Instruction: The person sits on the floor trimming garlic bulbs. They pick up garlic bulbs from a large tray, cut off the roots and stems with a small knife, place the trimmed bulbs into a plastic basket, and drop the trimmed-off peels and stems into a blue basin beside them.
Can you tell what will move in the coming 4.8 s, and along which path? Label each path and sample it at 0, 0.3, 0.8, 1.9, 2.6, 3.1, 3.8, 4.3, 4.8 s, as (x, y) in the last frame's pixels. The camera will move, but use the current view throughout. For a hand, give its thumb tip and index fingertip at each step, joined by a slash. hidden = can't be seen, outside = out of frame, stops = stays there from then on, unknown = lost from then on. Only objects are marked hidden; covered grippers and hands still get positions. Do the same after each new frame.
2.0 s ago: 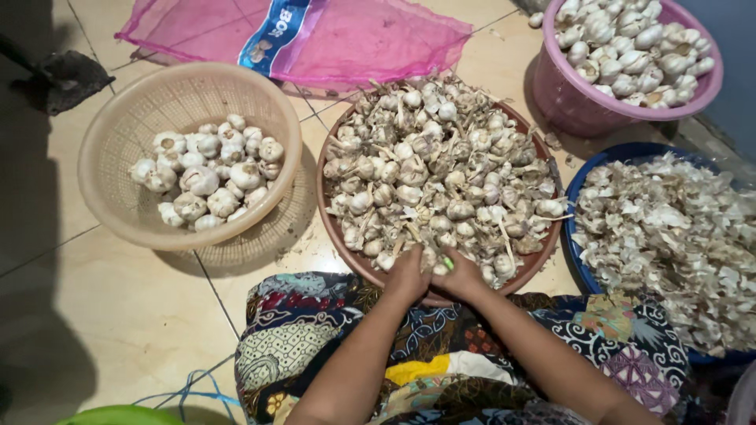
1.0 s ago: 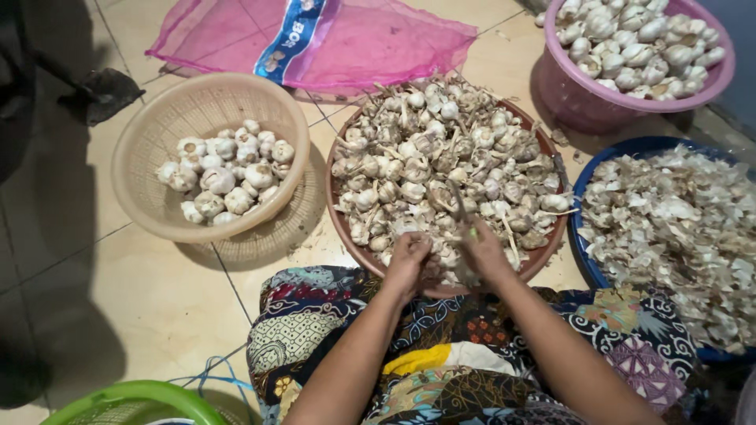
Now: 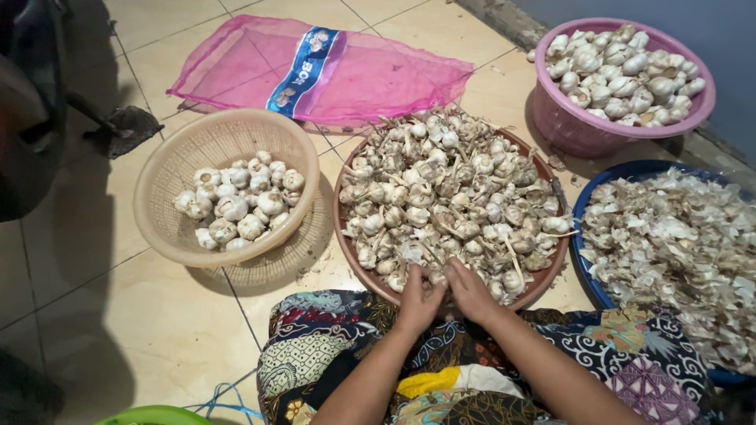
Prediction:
small green-handled knife: (439, 264) (464, 253) (455, 262) (458, 276) (465, 260) (471, 254) (452, 257) (439, 265) (433, 267)
garlic bulb: hidden hidden hidden hidden hidden (362, 240) (437, 285) (433, 278) (428, 279)
left hand: (445, 283)/(431, 277) (438, 277)/(439, 266) (431, 268)/(433, 276) (453, 302)/(440, 275) (440, 284)/(427, 267) (389, 254)/(374, 233) (434, 265)/(425, 267) (421, 265)/(423, 264) (434, 276)/(425, 268)
right hand: (446, 268)/(446, 260) (466, 252)/(455, 264) (440, 277)/(446, 269) (445, 282)/(446, 276) (449, 268)/(454, 266) (461, 264)/(454, 258) (438, 272)/(441, 270) (448, 272)/(439, 256) (435, 264)/(438, 255)

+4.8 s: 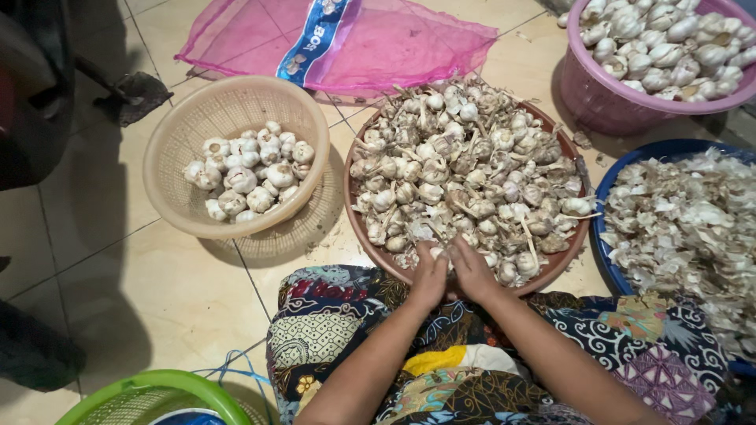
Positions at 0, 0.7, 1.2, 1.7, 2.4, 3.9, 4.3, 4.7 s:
small green-handled knife: (446, 244) (462, 240) (465, 238) (458, 240) (475, 234) (480, 232) (482, 232) (471, 234)
garlic bulb: (441, 256) (443, 258) (450, 264) (444, 261) (445, 249) (460, 259) (449, 253) (438, 252)
left hand: (447, 254)/(437, 245) (439, 249)/(444, 247) (454, 251)/(445, 250) (432, 244)/(443, 243) (443, 249)/(437, 234) (460, 272)/(455, 250) (456, 265)/(447, 239) (454, 263)/(439, 243)
right hand: (448, 242)/(451, 232) (452, 255)/(452, 248) (449, 247)/(449, 249) (447, 242)/(451, 236) (461, 245)/(463, 237) (462, 240)/(461, 241) (468, 236)/(466, 244) (458, 243)/(467, 239)

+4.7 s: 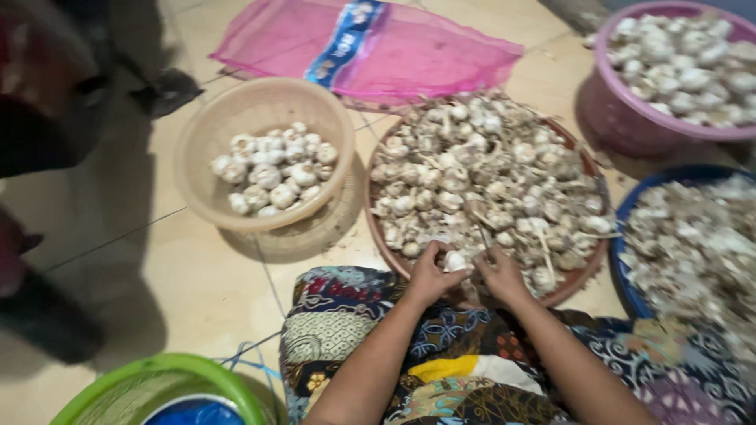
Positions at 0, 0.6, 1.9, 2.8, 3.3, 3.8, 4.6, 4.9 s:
small green-handled knife: (487, 246) (488, 245) (482, 258) (469, 244) (492, 241) (477, 245) (489, 245) (495, 244)
garlic bulb: (454, 261) (228, 131) (244, 142) stops
garlic bulb: hidden (406, 242) (459, 260) (461, 259) (460, 259) (456, 271) (469, 268) (469, 264)
left hand: (468, 273)/(453, 252) (417, 247)/(416, 242) (465, 271)/(456, 250) (478, 264)/(456, 254) (453, 253)/(457, 246) (453, 249)/(451, 257) (477, 279)/(461, 260) (479, 278)/(470, 252)
right hand: (473, 254)/(481, 251) (474, 252)/(479, 253) (471, 257)/(474, 249) (473, 246)/(470, 233) (485, 244)/(486, 237) (467, 253)/(465, 249) (470, 252)/(474, 249) (478, 245)/(474, 247)

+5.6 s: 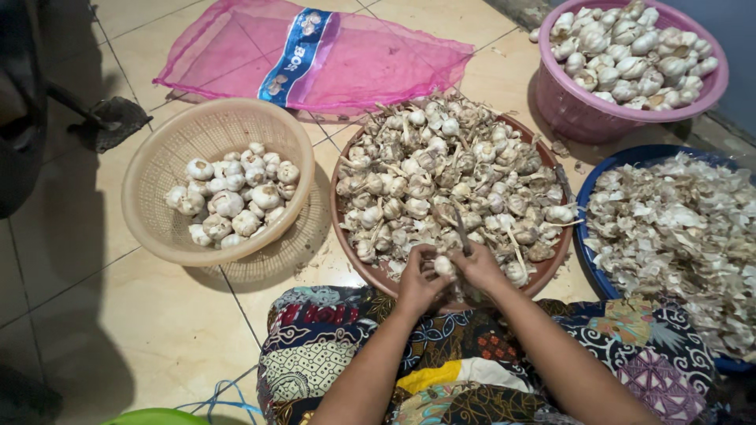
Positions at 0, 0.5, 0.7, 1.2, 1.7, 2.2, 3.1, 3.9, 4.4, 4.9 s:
small green-handled knife: (463, 238) (458, 241) (458, 249) (454, 253) (458, 252) (455, 248) (448, 236) (452, 252) (449, 247) (446, 261)
garlic bulb: (443, 266) (442, 266) (425, 253) (435, 257) (438, 256) (237, 175) hidden hidden hidden hidden
garlic bulb: hidden hidden hidden hidden hidden hidden (423, 252) (429, 263) (436, 271) (427, 273)
left hand: (451, 277)/(438, 253) (449, 276)/(438, 257) (432, 263)/(419, 246) (438, 267)/(424, 249) (441, 265)/(426, 248) (330, 179)/(277, 165) (434, 267)/(420, 241) (428, 256)/(428, 252) (430, 252)/(433, 257) (418, 249)/(427, 254)
right hand: (445, 249)/(448, 243) (443, 251)/(449, 250) (451, 243)/(450, 251) (449, 248)/(443, 232) (447, 251)/(442, 239) (451, 246)/(444, 242) (434, 244)/(441, 232) (437, 257)/(442, 243) (438, 256)/(445, 244) (428, 269)/(431, 262)

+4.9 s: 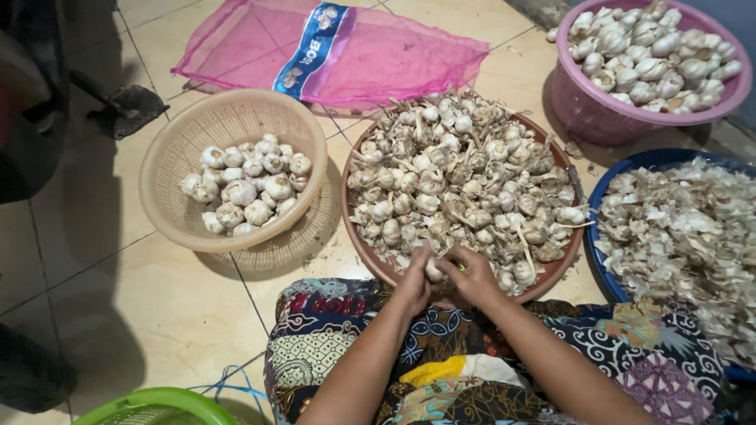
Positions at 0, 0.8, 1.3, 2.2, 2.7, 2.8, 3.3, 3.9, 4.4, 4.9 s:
small green-handled knife: (454, 257) (441, 252) (457, 237) (469, 211) (465, 216) (465, 219) (440, 241) (465, 225) (470, 223) (461, 235)
garlic bulb: (435, 269) (429, 267) (294, 169) hidden hidden hidden hidden hidden hidden hidden
left hand: (426, 245)/(435, 251) (418, 242)/(436, 252) (308, 167)/(284, 172) (439, 247)/(435, 243) (438, 236)/(438, 226) (432, 235)/(432, 226) (424, 238)/(431, 239) (431, 243)/(423, 229) (425, 245)/(429, 234) (422, 245)/(426, 247)
right hand: (436, 265)/(439, 258) (444, 263)/(436, 253) (458, 243)/(450, 235) (469, 226)/(476, 213) (448, 227)/(452, 225) (457, 224)/(456, 217) (447, 249)/(440, 234) (459, 231)/(462, 217) (456, 234)/(457, 226) (444, 245)/(452, 231)

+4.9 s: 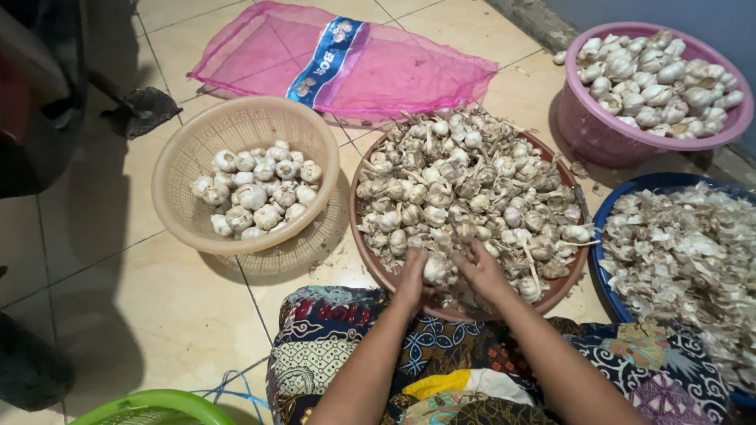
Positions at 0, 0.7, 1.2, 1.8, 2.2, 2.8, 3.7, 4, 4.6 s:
small green-handled knife: (465, 248) (459, 249) (470, 250) (464, 244) (470, 250) (471, 241) (477, 268) (478, 268) (479, 260)
left hand: (426, 256)/(429, 259) (438, 255)/(438, 264) (436, 257)/(436, 254) (442, 263)/(438, 256) (454, 276)/(443, 257) (456, 282)/(447, 259) (443, 272)/(433, 251) stops
right hand: (449, 257)/(457, 244) (442, 255)/(446, 252) (453, 252)/(457, 246) (449, 256)/(448, 253) (455, 263)/(459, 242) (458, 255)/(455, 248) (467, 268)/(456, 254) (466, 267)/(456, 252) (468, 260)/(457, 243)

